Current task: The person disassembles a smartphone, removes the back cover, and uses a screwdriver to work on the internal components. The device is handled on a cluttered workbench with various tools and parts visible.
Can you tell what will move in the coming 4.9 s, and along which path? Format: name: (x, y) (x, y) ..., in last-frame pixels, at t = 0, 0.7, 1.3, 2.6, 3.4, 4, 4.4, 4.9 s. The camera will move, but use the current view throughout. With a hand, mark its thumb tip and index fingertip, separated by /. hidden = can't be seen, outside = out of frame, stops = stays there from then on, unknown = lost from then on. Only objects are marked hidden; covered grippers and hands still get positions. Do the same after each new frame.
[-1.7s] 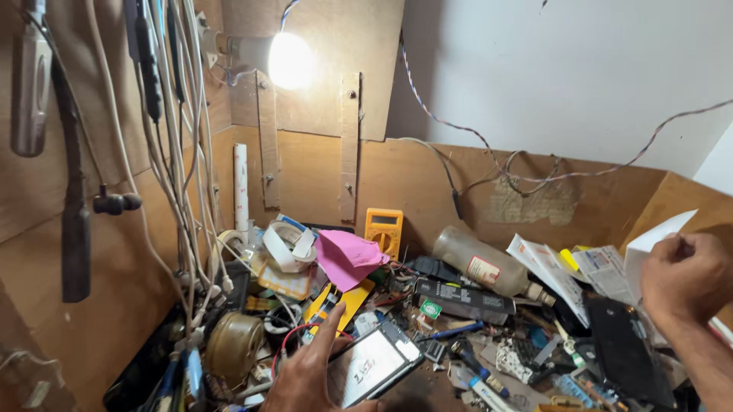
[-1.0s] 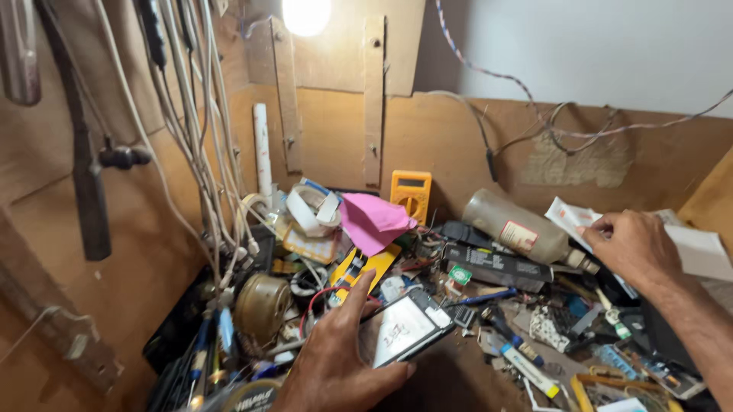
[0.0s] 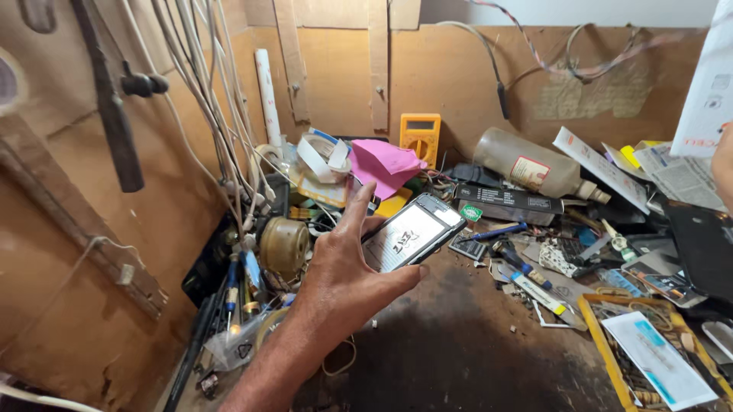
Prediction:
opened smartphone with white battery label: (410, 235) (362, 205) (443, 276) (459, 297) (439, 285) stops
white envelope with orange print: (708, 92) (489, 243) (458, 322) (475, 312) stops
blue precision screwdriver: (498, 231) (498, 231) (498, 231) (498, 231) (498, 231) (500, 225) (523, 207) (521, 229)
left hand: (413, 273)/(360, 179) (380, 245)/(313, 145) (435, 317)/(406, 203) (449, 334)/(425, 246) (448, 326)/(418, 244) (453, 323)/(418, 241) (447, 314)/(414, 238) (454, 315)/(418, 240)
right hand: (688, 114)/(707, 117) (521, 265)/(526, 246) (511, 312)/(512, 298) (570, 300)/(568, 288) (522, 236)/(506, 221) (522, 237)/(525, 223) (523, 214)/(526, 205) (532, 227)/(525, 222)

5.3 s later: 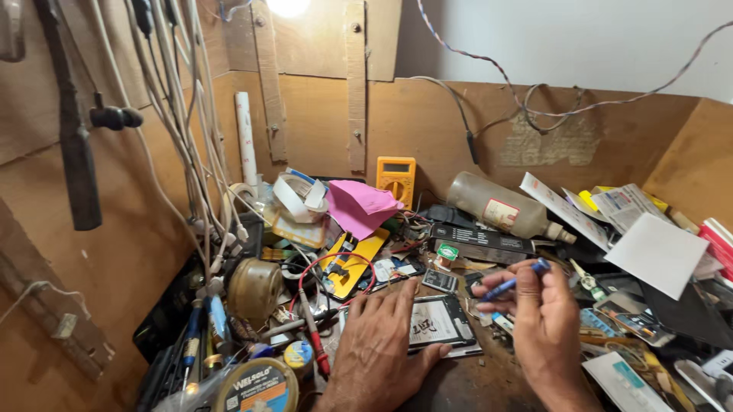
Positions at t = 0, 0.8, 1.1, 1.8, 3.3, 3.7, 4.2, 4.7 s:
blue precision screwdriver: (510, 283) (495, 281) (488, 281) (482, 280) (482, 278) (485, 280) stops
right hand: (523, 270)/(510, 272) (484, 285)/(514, 239) (475, 289)/(504, 243) (468, 291)/(494, 242) (479, 284)/(493, 243) (476, 284)/(495, 243) (481, 284)/(506, 234) (482, 286)/(511, 237)

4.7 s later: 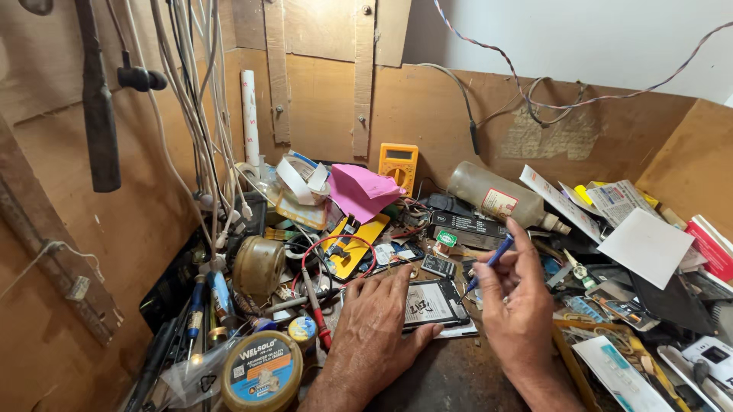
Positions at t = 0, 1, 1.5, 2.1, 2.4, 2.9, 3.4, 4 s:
blue precision screwdriver: (491, 262) (479, 290) (470, 291) (461, 289) (475, 289) (478, 340) (496, 320) (506, 311)
right hand: (481, 270)/(511, 224) (459, 301)/(470, 293) (459, 298)/(470, 289) (462, 299)/(476, 295) (466, 296)/(479, 297) (458, 343)/(472, 332) (477, 313)/(488, 318) (499, 317)/(498, 299)

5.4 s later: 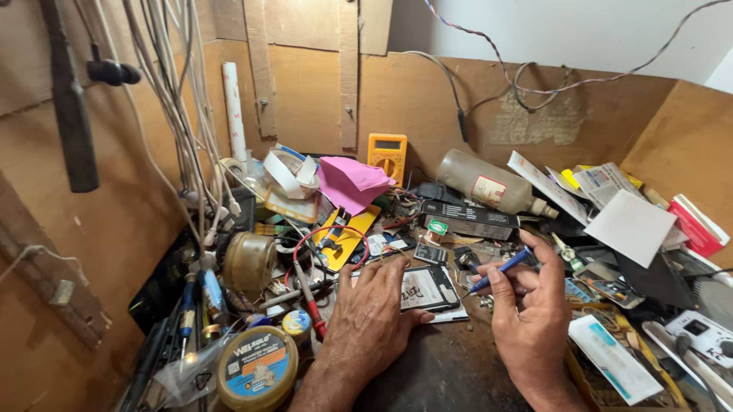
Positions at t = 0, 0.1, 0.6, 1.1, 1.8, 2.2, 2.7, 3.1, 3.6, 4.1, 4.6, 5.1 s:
blue precision screwdriver: (500, 269) (501, 271) (496, 272) (485, 262) (489, 263) (491, 261) (494, 263) (490, 264) (484, 260) stops
right hand: (492, 271)/(522, 235) (494, 273)/(523, 238) (488, 274)/(516, 236) (467, 271)/(493, 225) (474, 271)/(504, 219) (479, 268)/(506, 220) (484, 266)/(513, 224) (477, 269)/(508, 221) (461, 275)/(493, 221) stops

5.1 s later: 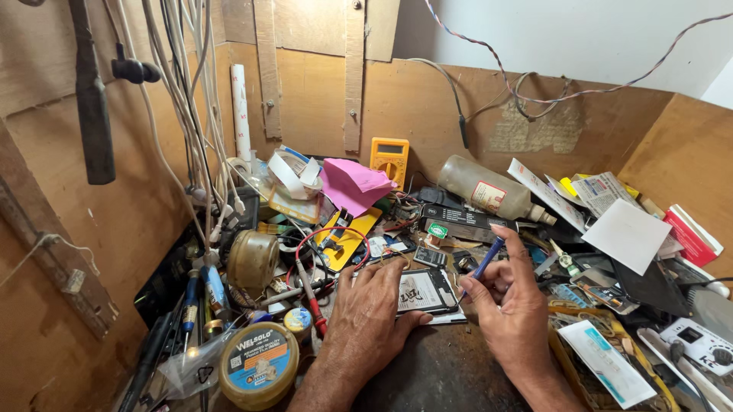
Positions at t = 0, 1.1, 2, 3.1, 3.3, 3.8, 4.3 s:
right hand: (462, 282)/(497, 225) (474, 285)/(515, 233) (467, 283)/(501, 234) (472, 270)/(498, 228) (476, 277)/(499, 232) (470, 272)/(497, 227) (486, 269)/(507, 229)

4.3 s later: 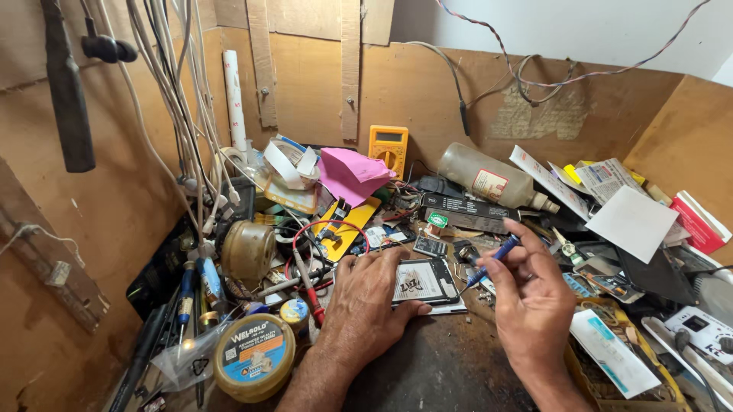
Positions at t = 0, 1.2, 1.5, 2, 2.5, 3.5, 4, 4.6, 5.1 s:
blue precision screwdriver: (494, 259) (507, 253) (492, 277) (475, 288) (460, 284) (460, 282) (457, 282) (495, 243) (500, 258)
right hand: (487, 258)/(509, 217) (494, 266)/(532, 217) (473, 282)/(474, 276) (463, 295)/(472, 291) (463, 297)/(473, 285) (469, 295)/(476, 286) (471, 296)/(472, 285) (488, 258)/(480, 250) (491, 259)/(514, 232)

